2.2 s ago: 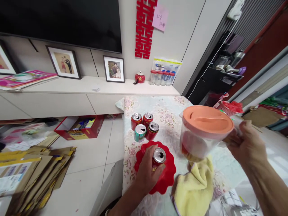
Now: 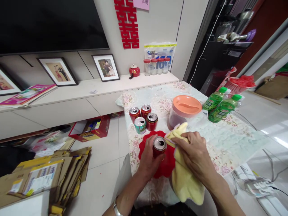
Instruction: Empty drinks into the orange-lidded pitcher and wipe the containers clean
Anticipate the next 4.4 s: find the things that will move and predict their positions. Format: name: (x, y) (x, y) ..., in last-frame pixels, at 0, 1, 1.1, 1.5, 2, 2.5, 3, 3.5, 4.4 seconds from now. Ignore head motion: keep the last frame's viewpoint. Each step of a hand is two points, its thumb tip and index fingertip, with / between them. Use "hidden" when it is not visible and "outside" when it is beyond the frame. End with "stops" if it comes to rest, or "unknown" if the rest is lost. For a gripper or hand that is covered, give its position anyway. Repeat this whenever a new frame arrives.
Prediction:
yellow cloth: (184, 168) (175, 176) (175, 174) (173, 177) (172, 174) (171, 175) (167, 178) (166, 178) (166, 175)
left hand: (163, 153)/(157, 136) (163, 151)/(157, 135) (163, 151)/(157, 135) (163, 154)/(157, 135) (161, 151)/(153, 134) (159, 151)/(154, 136) (159, 151)/(153, 139) (157, 151)/(155, 135) (160, 156)/(157, 140)
right hand: (182, 143)/(171, 141) (170, 147)/(165, 144) (170, 144)/(166, 141) (168, 145)/(163, 143) (170, 149)/(164, 142) (165, 142)/(158, 140) (166, 151)/(160, 148) (166, 151)/(160, 142) (167, 152)/(160, 142)

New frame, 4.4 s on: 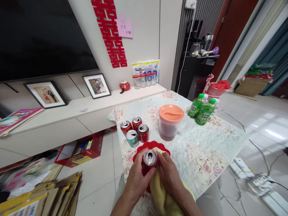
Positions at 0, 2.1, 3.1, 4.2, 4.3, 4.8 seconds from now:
left hand: (153, 167)/(149, 150) (147, 168)/(149, 151) (151, 169)/(149, 153) (150, 168)/(148, 152) (150, 167)/(148, 151) (147, 167)/(148, 150)

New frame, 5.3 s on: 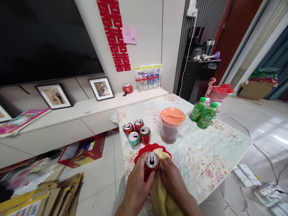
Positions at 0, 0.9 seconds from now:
left hand: (150, 170)/(148, 154) (156, 166)/(150, 149)
right hand: (164, 170)/(155, 164) (160, 167)/(158, 153)

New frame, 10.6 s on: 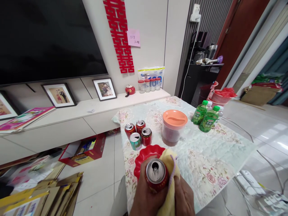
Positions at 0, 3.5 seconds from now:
red drink can: (157, 176) (149, 176)
yellow cloth: (170, 180) (167, 192)
left hand: (173, 184)/(155, 161) (161, 180)/(143, 164)
right hand: (173, 173)/(163, 163) (160, 177)/(152, 174)

